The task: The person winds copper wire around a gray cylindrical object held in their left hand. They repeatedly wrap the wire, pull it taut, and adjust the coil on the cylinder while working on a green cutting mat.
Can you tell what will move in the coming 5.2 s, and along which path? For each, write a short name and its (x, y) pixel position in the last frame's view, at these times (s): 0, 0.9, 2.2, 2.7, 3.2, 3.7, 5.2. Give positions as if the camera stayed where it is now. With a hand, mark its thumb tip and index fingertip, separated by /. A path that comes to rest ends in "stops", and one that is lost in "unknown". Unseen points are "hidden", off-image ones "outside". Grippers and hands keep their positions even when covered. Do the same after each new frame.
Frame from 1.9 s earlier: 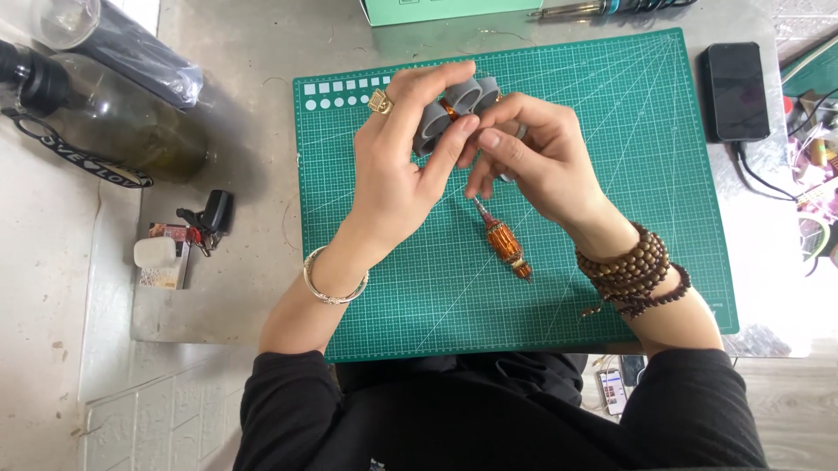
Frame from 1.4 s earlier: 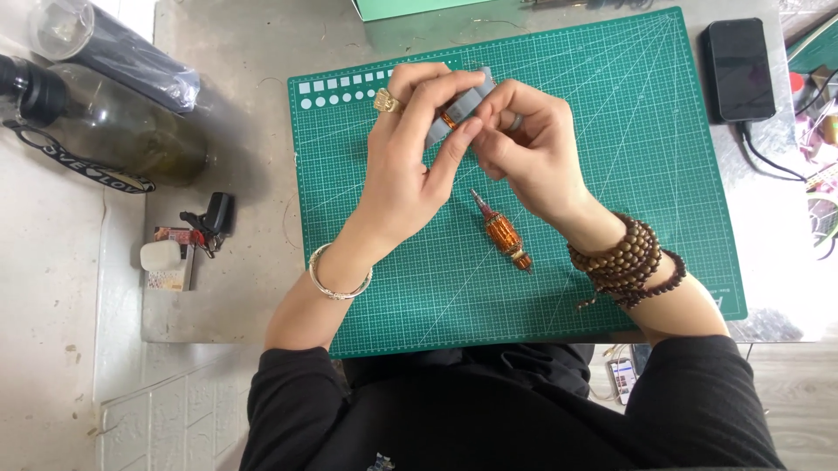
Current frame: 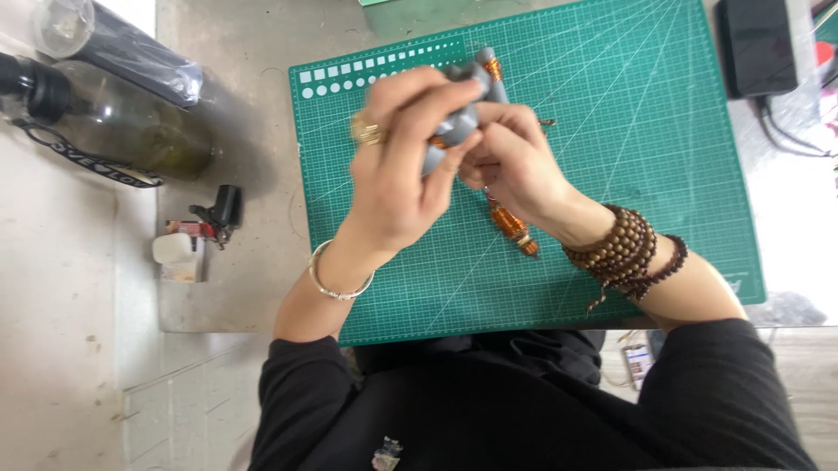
gray multi-ring plastic winding form: (452, 122) (441, 116) (448, 129) (444, 119) (456, 123) (466, 131) (349, 112)
left hand: (469, 132)/(466, 86) (460, 120)/(458, 81) (466, 132)/(471, 86) (460, 122)/(465, 77) (472, 132)/(476, 86) (488, 136)/(487, 92) (368, 131)/(355, 72)
right hand: (463, 143)/(467, 157) (466, 135)/(463, 137) (482, 149)/(481, 157) (456, 138)/(465, 131) (467, 138)/(476, 135) (476, 143)/(486, 149) (462, 125)/(463, 137)

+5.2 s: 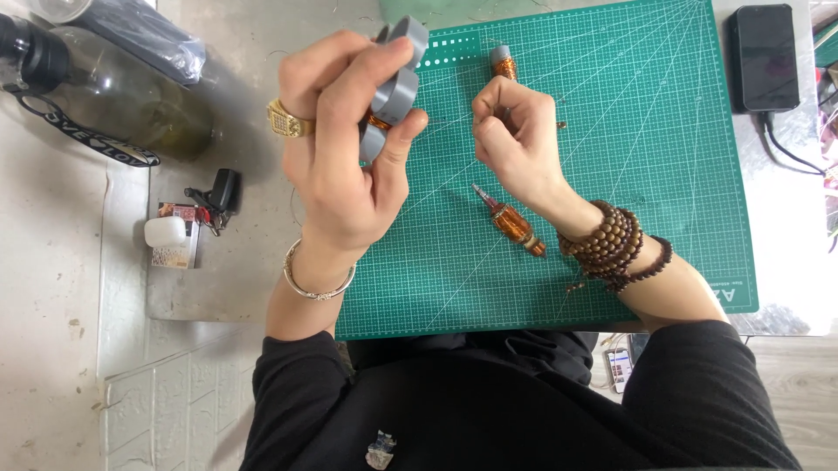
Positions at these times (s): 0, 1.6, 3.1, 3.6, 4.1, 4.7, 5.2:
gray multi-ring plastic winding form: (390, 94) (100, 136) outside hidden hidden (348, 93) (398, 104)
thin copper wire strand: (448, 123) (347, 145) (391, 161) (429, 160) (428, 148) (459, 90) (436, 170)
left hand: (409, 115)/(399, 53) (106, 161)/(31, 103) outside unknown
right hand: (481, 119)/(482, 131) (551, 140)/(548, 150) (663, 118)/(661, 128) (713, 113)/(710, 117) (709, 120)/(705, 119) (685, 89)/(663, 71) (456, 165)/(435, 176)

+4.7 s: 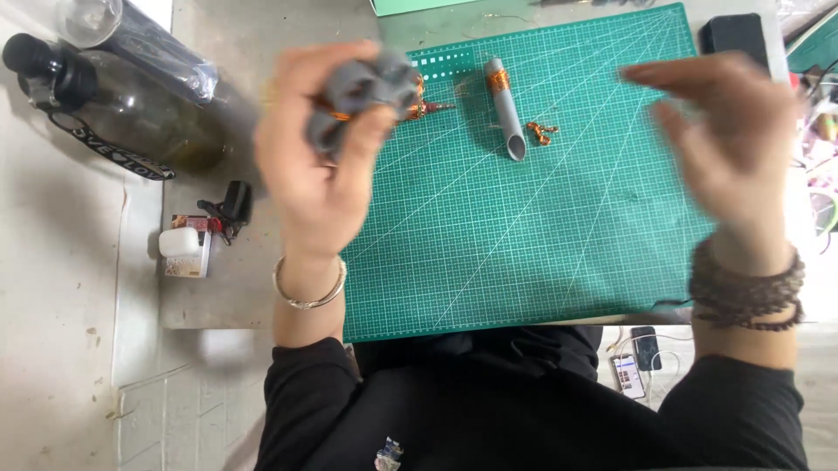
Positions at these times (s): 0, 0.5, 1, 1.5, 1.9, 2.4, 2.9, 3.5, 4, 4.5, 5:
gray multi-ring plastic winding form: (363, 99) (406, 108) (455, 145) (472, 164) (455, 90) (432, 128) (452, 140) (418, 92) (451, 150) (430, 102) (443, 137)
thin copper wire strand: (461, 94) (441, 170) (471, 143) (499, 118) (478, 142) (486, 132) (492, 124) (445, 151) (488, 127) (452, 149) (481, 122)
left hand: (379, 110)/(368, 62) (421, 113)/(393, 59) (451, 113)/(456, 119) (478, 125)/(459, 138) (446, 87)/(430, 92) (400, 98)/(400, 109) (468, 139)/(446, 135) (390, 80)/(388, 78) (459, 138)/(444, 139) (408, 92)/(402, 94) (453, 134)/(440, 132)
right hand: (662, 91)/(642, 77) (458, 166)/(439, 178) (458, 153)/(473, 171) (517, 100)/(512, 117) (496, 149)/(486, 166) (469, 150)/(466, 159) (508, 112)/(505, 133) (458, 160)/(454, 180) (497, 115)/(500, 139) (458, 148)/(457, 167) (494, 112)/(494, 141)

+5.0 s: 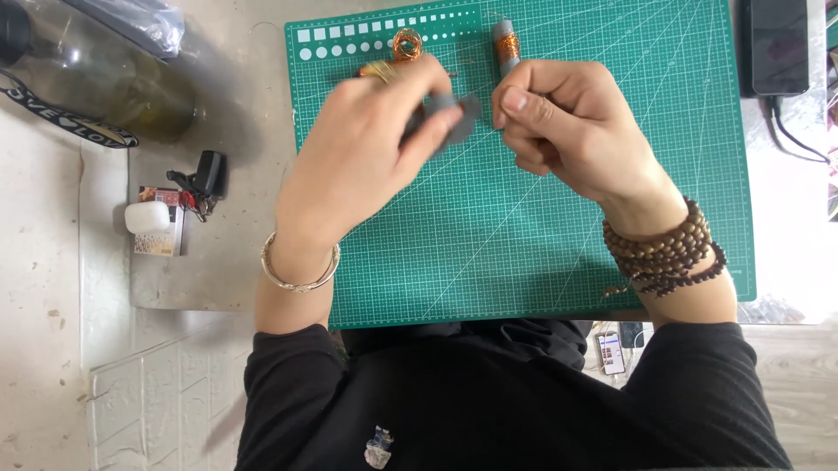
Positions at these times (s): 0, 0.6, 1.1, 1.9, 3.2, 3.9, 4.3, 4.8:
gray multi-ring plastic winding form: (445, 120) (465, 65) (460, 74) (503, 119) (238, 109) (62, 183) (13, 244) (4, 286)
thin copper wire strand: (491, 105) (475, 114) (484, 109) hidden (418, 103) (361, 128) (356, 136) (349, 137)
copper-wound motor armature: (399, 72) (399, 72) (399, 72) (399, 72) (399, 72) (405, 48) (412, 41) (426, 12)
small copper wire coil ring: (406, 44) (406, 44) (406, 44) (406, 44) (406, 44) (411, 18) (419, 11) outside
left hand: (458, 117)/(442, 114) (458, 80)/(417, 86) (478, 89)/(426, 101) (515, 147)/(463, 144) (241, 161)/(186, 178) outside/(39, 202) outside/(32, 276) outside
right hand: (508, 93)/(505, 127) (483, 128)/(480, 152) (492, 114)/(484, 116) (489, 154)/(526, 170) (540, 65)/(542, 81) (566, 50)/(569, 64) (589, 34)/(593, 50) (610, 22)/(618, 36)

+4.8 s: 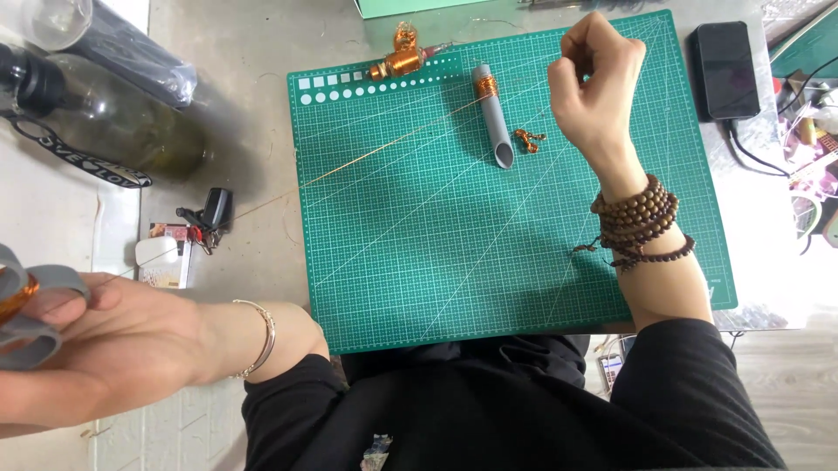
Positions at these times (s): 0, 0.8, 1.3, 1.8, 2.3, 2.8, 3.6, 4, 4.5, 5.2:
gray multi-ring plastic winding form: (29, 307) (50, 271) (444, 117) (419, 107) (436, 183) (432, 113) (443, 151) (435, 90) (445, 195) (419, 76)
thin copper wire strand: (340, 167) (334, 170) (372, 164) (415, 156) (466, 147) (484, 136) (479, 139) (439, 158) (464, 165) (451, 105)
left hand: outside/(7, 330) (37, 319)/(15, 295) (449, 125)/(405, 128) (429, 118)/(375, 120) (457, 193)/(429, 172) (445, 120)/(426, 119) (462, 164)/(437, 159) (422, 94)/(410, 101) (455, 191)/(439, 192) (426, 78)/(408, 82)

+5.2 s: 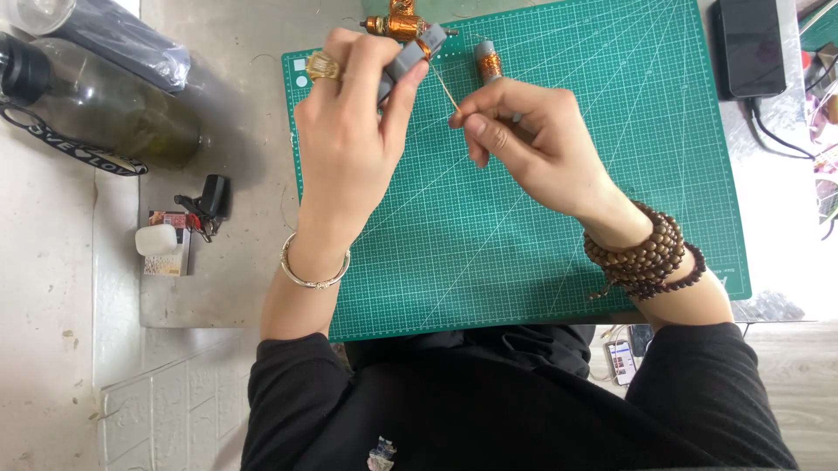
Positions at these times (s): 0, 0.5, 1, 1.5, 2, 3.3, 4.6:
gray multi-ring plastic winding form: (410, 60) (405, 110) (403, 122) (436, 146) (460, 152) (449, 112) (446, 137)
thin copper wire strand: (445, 92) (422, 164) (426, 178) hidden hidden (473, 137) (476, 128)
left hand: (417, 63)/(398, 67) (376, 108)/(364, 98) (417, 147)/(364, 118) (430, 135)/(435, 75) (457, 126)/(490, 96) (469, 133)/(468, 61) (465, 159)/(456, 98)
right hand: (468, 121)/(455, 124) (432, 179)/(418, 184) (444, 193)/(430, 202) (460, 191)/(447, 179) (458, 174)/(483, 188) (469, 145)/(478, 143) (493, 131)/(503, 137)

